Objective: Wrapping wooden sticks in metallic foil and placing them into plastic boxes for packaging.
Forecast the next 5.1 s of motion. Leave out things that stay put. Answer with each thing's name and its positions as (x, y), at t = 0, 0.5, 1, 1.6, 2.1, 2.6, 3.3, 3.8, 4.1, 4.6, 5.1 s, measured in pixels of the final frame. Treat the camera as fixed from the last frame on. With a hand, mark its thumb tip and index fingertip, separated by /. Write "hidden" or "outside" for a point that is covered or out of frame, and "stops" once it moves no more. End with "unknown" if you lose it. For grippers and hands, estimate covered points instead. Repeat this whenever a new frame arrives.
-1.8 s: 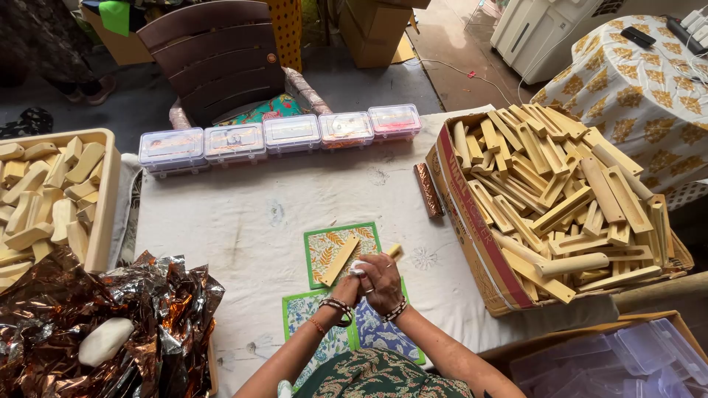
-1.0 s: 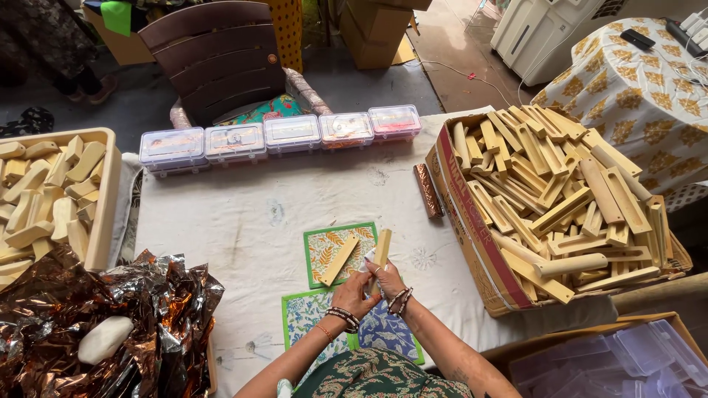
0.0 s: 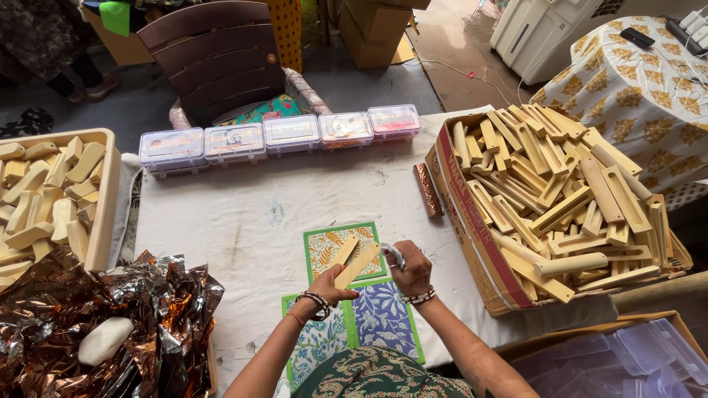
grooved wooden stick: (357, 265) (374, 282) (375, 256) (360, 285) (325, 252) (357, 249) (362, 238) (352, 274) (349, 278) (345, 286) (381, 262)
grooved wooden stick: (343, 254) (343, 254) (343, 254) (343, 254) (339, 259) (374, 244) (371, 247) (357, 280) (350, 287) (345, 296) (359, 294)
small white cloth: (394, 255) (396, 251) (378, 265) (383, 282) (418, 267) (430, 281) stops
left hand: (360, 294)/(350, 276) (370, 311)/(370, 291) (371, 294)/(360, 273) (336, 281)/(341, 274) (335, 286)/(315, 262) (364, 274)/(358, 262) (357, 251)/(359, 241) (353, 296)/(352, 269) (336, 289)/(341, 271) (337, 305)/(337, 274) (342, 301)/(343, 288)
right hand: (385, 252)/(392, 254) (390, 252)/(394, 254) (361, 261)/(364, 256) (371, 302)/(375, 289) (413, 280)/(425, 259) (376, 254)/(382, 247) (372, 249)/(372, 237) (366, 280)/(364, 246) (361, 280)/(360, 273) (357, 295)/(357, 279) (390, 270)/(390, 271)

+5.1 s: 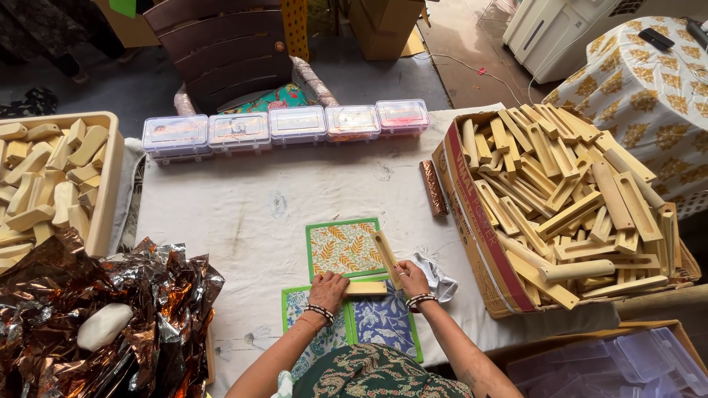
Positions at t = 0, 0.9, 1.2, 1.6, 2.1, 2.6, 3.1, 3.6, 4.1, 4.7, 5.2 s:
grooved wooden stick: (386, 258) (357, 242) (350, 249) (351, 279) (345, 258) (355, 256) (357, 255) (355, 249) stops
grooved wooden stick: (363, 289) (365, 243) (359, 251) (354, 285) (346, 265) (355, 264) (358, 262) stops
left hand: (346, 294)/(347, 281) (361, 260)/(357, 253) (357, 271)/(348, 263) (350, 295)/(350, 272) (336, 274)/(322, 251) (333, 255)/(327, 249) (348, 249)/(343, 218) (359, 243)/(360, 212) (358, 267)/(359, 247) (322, 315)/(298, 319) (133, 300)/(128, 291)
right hand: (395, 266)/(395, 266) (358, 269)/(368, 258) (358, 284)/(361, 267) (359, 292)/(354, 268) (363, 263)/(353, 246) (374, 250)/(384, 239) (375, 240)/(384, 226) (386, 237)/(387, 225) (331, 280)/(319, 267) (268, 287)/(252, 300) (245, 278)/(245, 275)

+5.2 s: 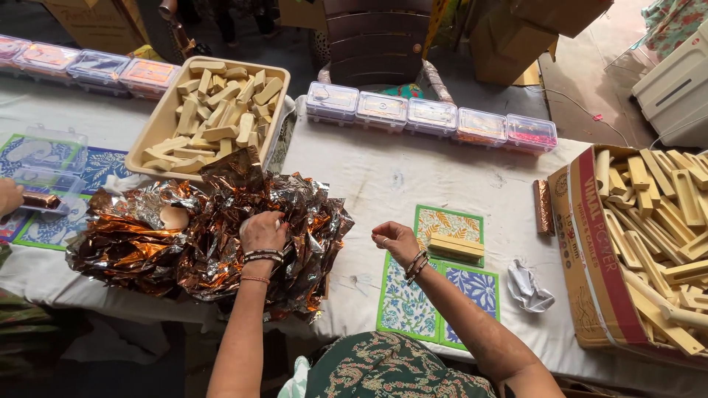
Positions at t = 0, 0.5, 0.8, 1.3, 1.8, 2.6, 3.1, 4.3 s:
copper and silver foil sheet: hidden hidden (296, 229) (303, 223) (395, 220) (442, 236) (467, 244) (428, 208)
left hand: (287, 223)/(284, 215) (290, 229)/(286, 231) (287, 225)/(287, 228) (289, 246)/(283, 232) (330, 230)/(312, 201) (405, 222)/(392, 203) (441, 230)/(452, 214) (427, 236)/(429, 235)
right hand: (374, 236)/(373, 234) (315, 222)/(307, 214) (300, 226)/(299, 226) (317, 221)/(312, 224) (425, 217)/(420, 213) (484, 260)/(481, 256) (492, 258)/(489, 255) (458, 256)/(463, 240)

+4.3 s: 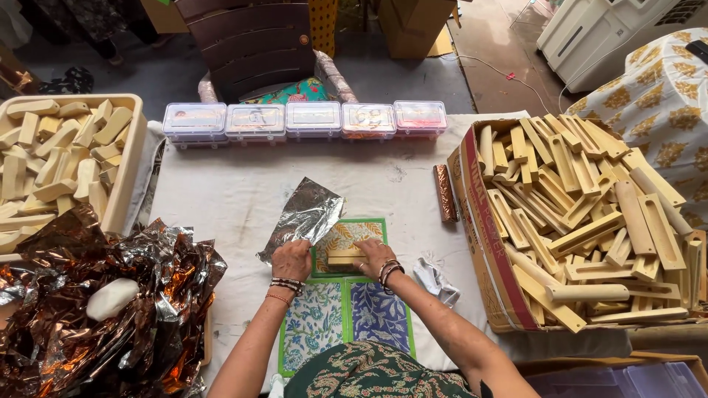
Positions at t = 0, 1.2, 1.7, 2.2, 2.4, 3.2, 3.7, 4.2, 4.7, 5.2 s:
grooved wooden stick: (346, 253) (371, 213) (401, 245) (405, 241) (371, 235) (343, 245) (341, 257) hidden hidden hidden
grooved wooden stick: (346, 261) (366, 218) (397, 248) (400, 244) (366, 239) (340, 252) (341, 264) hidden hidden hidden
copper and silver foil sheet: (303, 220) (339, 245) (339, 239) (346, 239) (344, 239) (350, 237) (349, 232) (348, 237) stops
left hand: (308, 250)/(309, 249) (359, 295)/(354, 275) (342, 284)/(334, 258) (347, 288)/(341, 261) (353, 290)/(348, 263) (327, 282)/(330, 276) (328, 266)/(328, 259) (331, 254)/(329, 254) (340, 263)/(340, 255) (332, 274)/(337, 254)
right hand: (352, 260)/(356, 241) (372, 229)/(380, 216) (401, 261)/(410, 246) (403, 261)/(415, 243) (374, 255)/(384, 235) (354, 261)/(353, 242) (350, 269)/(347, 249) (366, 262)/(365, 256) (365, 260)/(367, 260) (371, 256)/(370, 248)

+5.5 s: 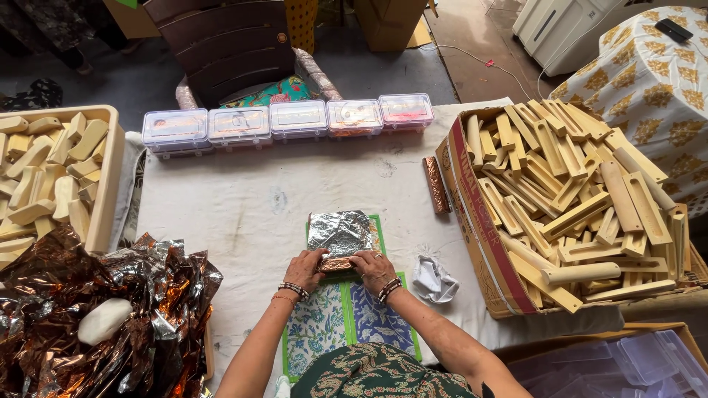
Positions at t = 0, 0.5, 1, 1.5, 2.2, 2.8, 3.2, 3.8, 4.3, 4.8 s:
copper and silver foil sheet: (341, 240) (342, 243) (344, 244) (341, 247) (341, 246) (337, 256) (338, 255) (340, 261) (340, 262) (349, 239)
left hand: (324, 276)/(328, 252) (324, 262)/(323, 256) (324, 270)/(325, 253) (320, 270)/(320, 253) (323, 269)/(322, 252) (320, 261)/(319, 254) (323, 271)/(321, 256) (324, 262)/(323, 254) (323, 266)/(324, 253) (339, 254)/(337, 229)
right hand: (356, 267)/(351, 258) (360, 259)/(354, 254) (368, 254)/(371, 254) (360, 264)/(356, 255) (357, 261)/(357, 247) (359, 259)/(355, 255) (357, 271)/(356, 252) (358, 260)/(356, 253) (357, 268)/(355, 253) (370, 242)/(360, 251)

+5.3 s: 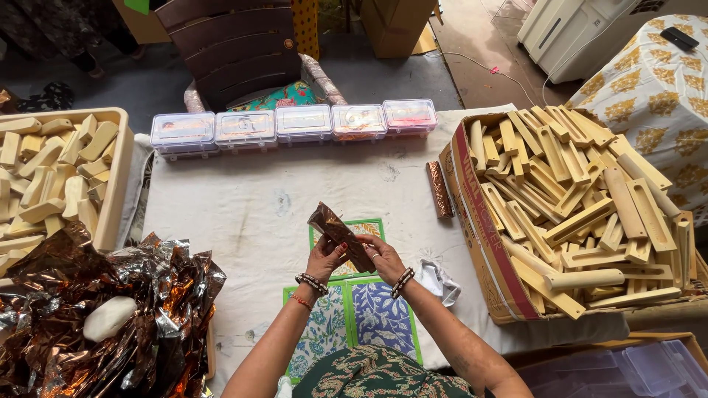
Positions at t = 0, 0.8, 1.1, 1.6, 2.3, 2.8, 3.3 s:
small white cloth: (439, 284) (439, 284) (439, 284) (439, 284) (439, 284) (439, 284) (421, 255)
copper and silver foil sheet: (342, 237) (347, 248) (352, 255) (395, 216) (414, 185) (419, 188) (421, 189)
left hand: (344, 244)/(341, 231) (327, 236)/(326, 230) (324, 237)/(325, 236) (320, 275)/(321, 275) (310, 271)/(312, 273) (310, 269)/(312, 270) (315, 270)/(317, 270)
right hand: (364, 248)/(356, 237) (373, 257)/(364, 245) (371, 273)/(367, 249) (412, 229)/(406, 228) (428, 196)/(416, 202) (434, 205)/(426, 214) (423, 251)/(426, 248)

